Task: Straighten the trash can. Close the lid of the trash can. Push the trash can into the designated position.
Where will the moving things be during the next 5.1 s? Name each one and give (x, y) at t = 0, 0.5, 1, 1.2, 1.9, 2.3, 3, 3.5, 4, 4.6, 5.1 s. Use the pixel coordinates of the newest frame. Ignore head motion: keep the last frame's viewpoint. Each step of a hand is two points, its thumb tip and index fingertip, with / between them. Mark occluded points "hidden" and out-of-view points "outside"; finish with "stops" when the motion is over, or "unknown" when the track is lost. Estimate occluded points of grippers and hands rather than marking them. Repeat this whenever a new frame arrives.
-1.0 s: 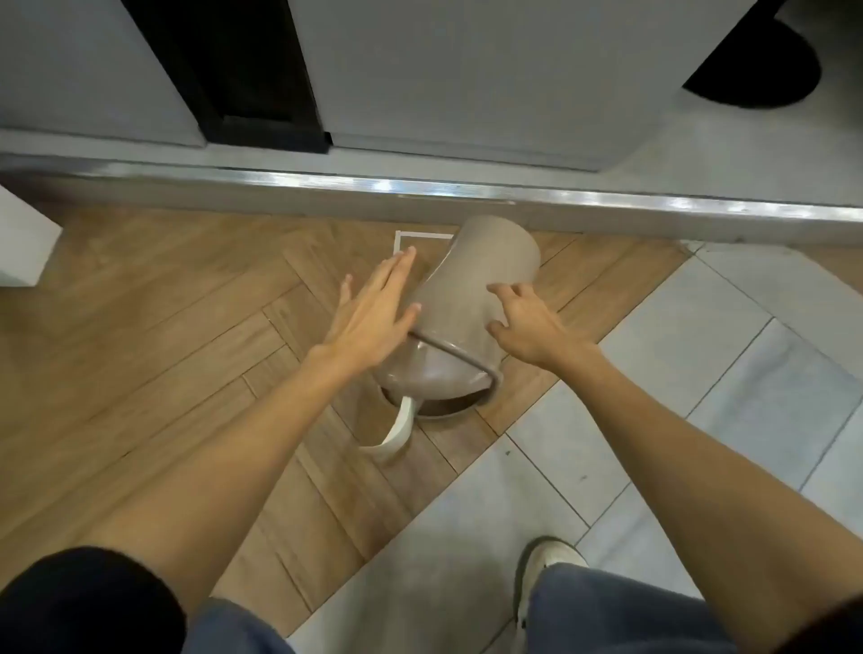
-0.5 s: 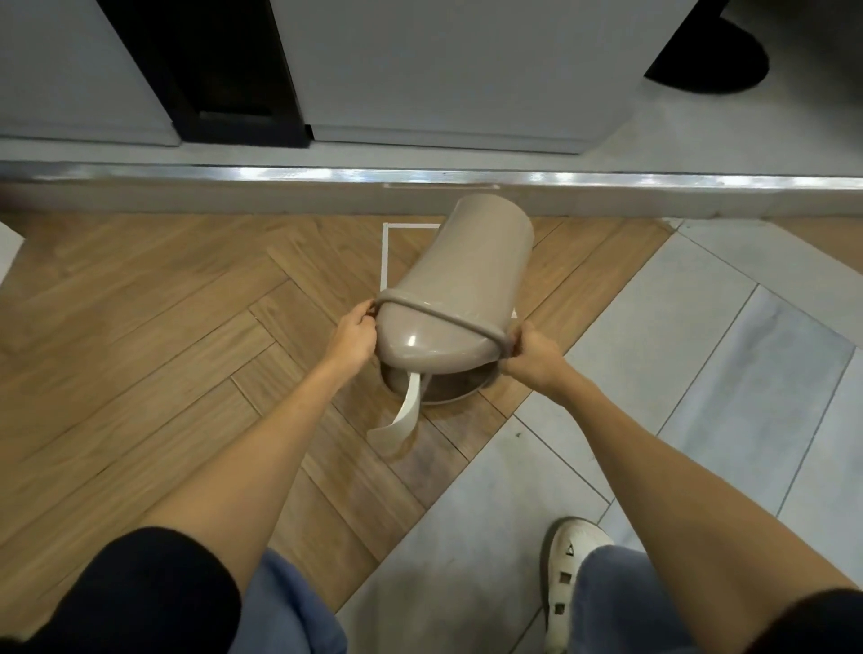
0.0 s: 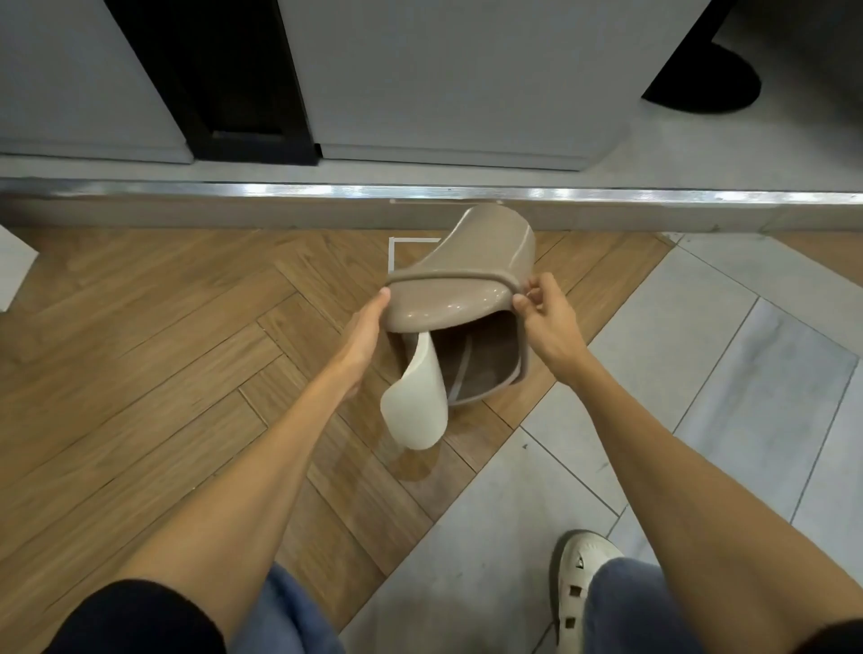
beige trash can with white swing lid: (458, 303) (467, 296) (436, 311) (435, 312) (427, 320) (445, 310) (454, 296) (459, 254) (462, 255) (464, 207) (461, 198)
left hand: (387, 291)/(385, 294) (398, 238)/(403, 276) (382, 172)/(419, 195) (441, 241)/(428, 199) (357, 220)/(371, 216) (394, 196)/(411, 232) (402, 220)/(395, 209) (414, 166)/(409, 168) (408, 191)/(402, 178) (425, 125)/(414, 124) (419, 119)/(411, 119)
right hand: (516, 293)/(517, 291) (553, 244)/(549, 247) (535, 304)/(518, 301) (525, 291)/(521, 297) (501, 285)/(490, 266) (509, 264)/(516, 270) (543, 242)/(534, 241) (549, 193)/(524, 194) (547, 209)/(529, 202) (541, 146)/(529, 146) (533, 139)/(521, 141)

